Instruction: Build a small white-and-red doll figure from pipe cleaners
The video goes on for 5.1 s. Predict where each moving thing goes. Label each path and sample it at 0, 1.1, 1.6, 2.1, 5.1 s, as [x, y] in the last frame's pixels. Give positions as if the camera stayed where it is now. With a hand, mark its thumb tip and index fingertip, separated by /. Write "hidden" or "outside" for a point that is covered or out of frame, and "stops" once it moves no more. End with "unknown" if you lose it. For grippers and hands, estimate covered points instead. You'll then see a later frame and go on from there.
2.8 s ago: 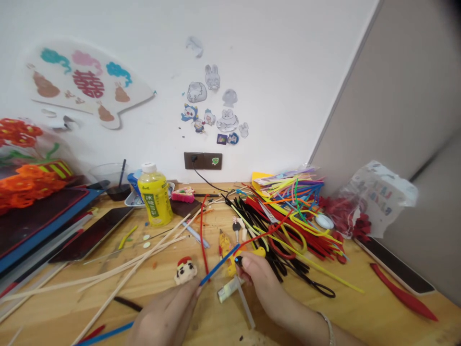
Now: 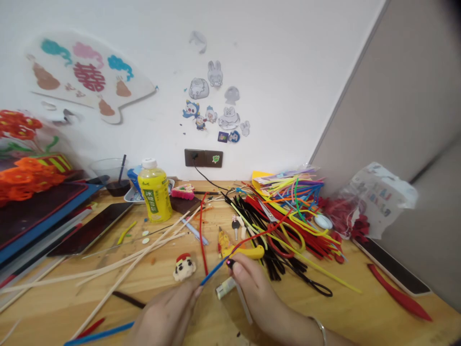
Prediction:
blue pipe cleaner: [205, 280] [205, 280] [205, 281] [204, 281] [196, 275]
right hand: [233, 263]/[228, 275] [228, 270]/[223, 282] [227, 272]/[220, 282] [230, 268]/[221, 278] [250, 241]/[245, 245]

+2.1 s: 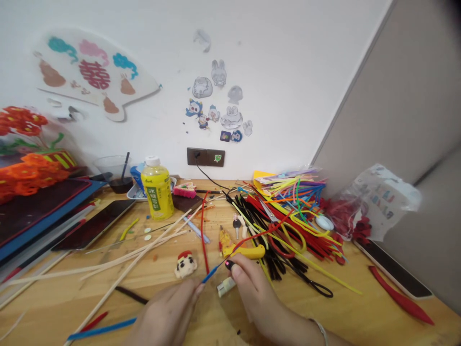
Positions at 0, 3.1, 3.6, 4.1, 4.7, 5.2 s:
blue pipe cleaner: [205, 279] [197, 272] [203, 269] [222, 258] [159, 294] [143, 288]
right hand: [231, 266]/[222, 276] [251, 240]/[246, 244] [258, 233]/[250, 235] [264, 231]/[260, 240] [259, 244]/[253, 246] [259, 248]/[256, 251]

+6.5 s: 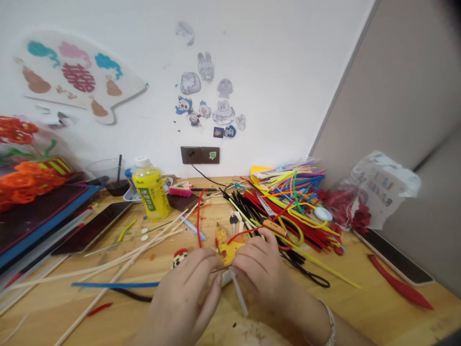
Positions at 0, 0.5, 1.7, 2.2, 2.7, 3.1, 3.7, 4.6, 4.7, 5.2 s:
blue pipe cleaner: [137, 285] [140, 278] [141, 276] [138, 272] [142, 261] [136, 262] [154, 252] [154, 250] [153, 249] [150, 255]
left hand: [216, 275]/[225, 268] [215, 276]/[228, 272] [218, 280]/[233, 280] [216, 278]/[234, 275] [220, 277]/[231, 281] [219, 273]/[228, 281] [215, 278]/[226, 283] [213, 284]/[220, 291] [213, 281]/[220, 286] [219, 281]/[223, 286]
right hand: [239, 265]/[233, 269] [239, 266]/[233, 270] [236, 267]/[233, 273] [238, 265]/[234, 269] [235, 269]/[232, 274] [232, 273]/[231, 278] [232, 273]/[232, 279] [228, 281]/[227, 288] [227, 281]/[228, 286] [224, 286]/[228, 282]

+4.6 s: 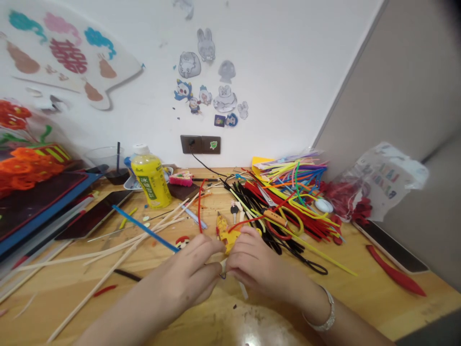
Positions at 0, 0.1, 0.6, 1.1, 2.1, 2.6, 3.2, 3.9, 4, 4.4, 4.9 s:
blue pipe cleaner: [155, 236] [153, 235] [151, 241] [155, 243] [156, 243] [158, 251] [161, 257] [157, 269] [156, 268] stops
left hand: [214, 269]/[221, 276] [214, 267]/[221, 272] [220, 267]/[224, 272] [219, 268]/[226, 272] [219, 261]/[226, 273] [218, 266]/[228, 273] [219, 263]/[227, 273] [220, 264]/[224, 275] [221, 262]/[224, 272] [223, 262]/[225, 272] [220, 259]/[223, 270]
right hand: [228, 267]/[228, 273] [228, 267]/[228, 271] [225, 271]/[229, 268] [225, 268]/[230, 268] [229, 269]/[228, 272] [231, 280]/[234, 279] [233, 277]/[234, 278] [233, 275]/[232, 273] [236, 273]/[232, 270] [234, 267]/[231, 269] [228, 264]/[230, 269]

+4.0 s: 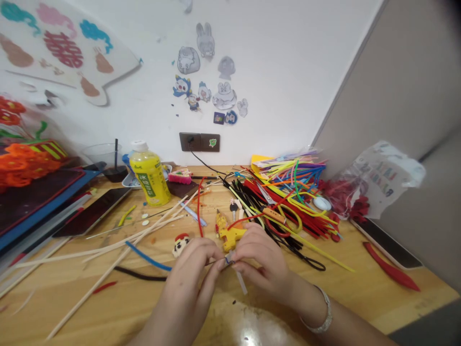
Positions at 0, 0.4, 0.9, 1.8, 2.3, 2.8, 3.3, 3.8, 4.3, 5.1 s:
blue pipe cleaner: [156, 264] [155, 264] [152, 263] [155, 262] [154, 263] [152, 264] [141, 266] [227, 234] [273, 293] [264, 221]
left hand: [220, 258]/[223, 268] [223, 258]/[225, 268] [220, 255]/[222, 267] [223, 255]/[222, 269] [223, 256]/[222, 270] [222, 254]/[222, 268] [216, 250]/[215, 255] [211, 248]/[218, 231] [211, 234]/[216, 235] [228, 246]/[218, 264]
right hand: [235, 269]/[232, 266] [234, 263]/[230, 265] [228, 260]/[230, 265] [234, 257]/[231, 261] [233, 261]/[229, 262] [229, 260]/[224, 255] [196, 275]/[194, 261] [255, 212]/[253, 218] [235, 259]/[235, 254] [225, 252]/[226, 248]

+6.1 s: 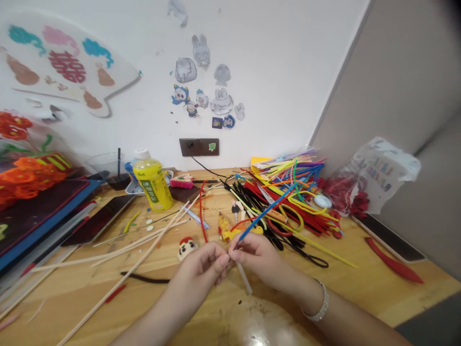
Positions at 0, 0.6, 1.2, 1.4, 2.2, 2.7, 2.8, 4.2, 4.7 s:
blue pipe cleaner: [265, 212] [295, 214] [305, 218] [317, 233] [297, 301] [302, 264] [306, 293] hidden hidden
left hand: [237, 255]/[225, 272] [230, 246]/[229, 266] [238, 255]/[230, 273] [238, 259]/[231, 277] [240, 257]/[232, 275] [233, 250]/[227, 267] [233, 250]/[226, 268] [231, 246]/[223, 263] [231, 248]/[221, 266]
right hand: [231, 254]/[230, 257] [233, 254]/[232, 258] [232, 261]/[234, 262] [233, 261]/[234, 264] [237, 263]/[233, 267] [240, 243]/[235, 246] [240, 244]/[233, 252] [230, 257]/[226, 265] [231, 259]/[229, 266]

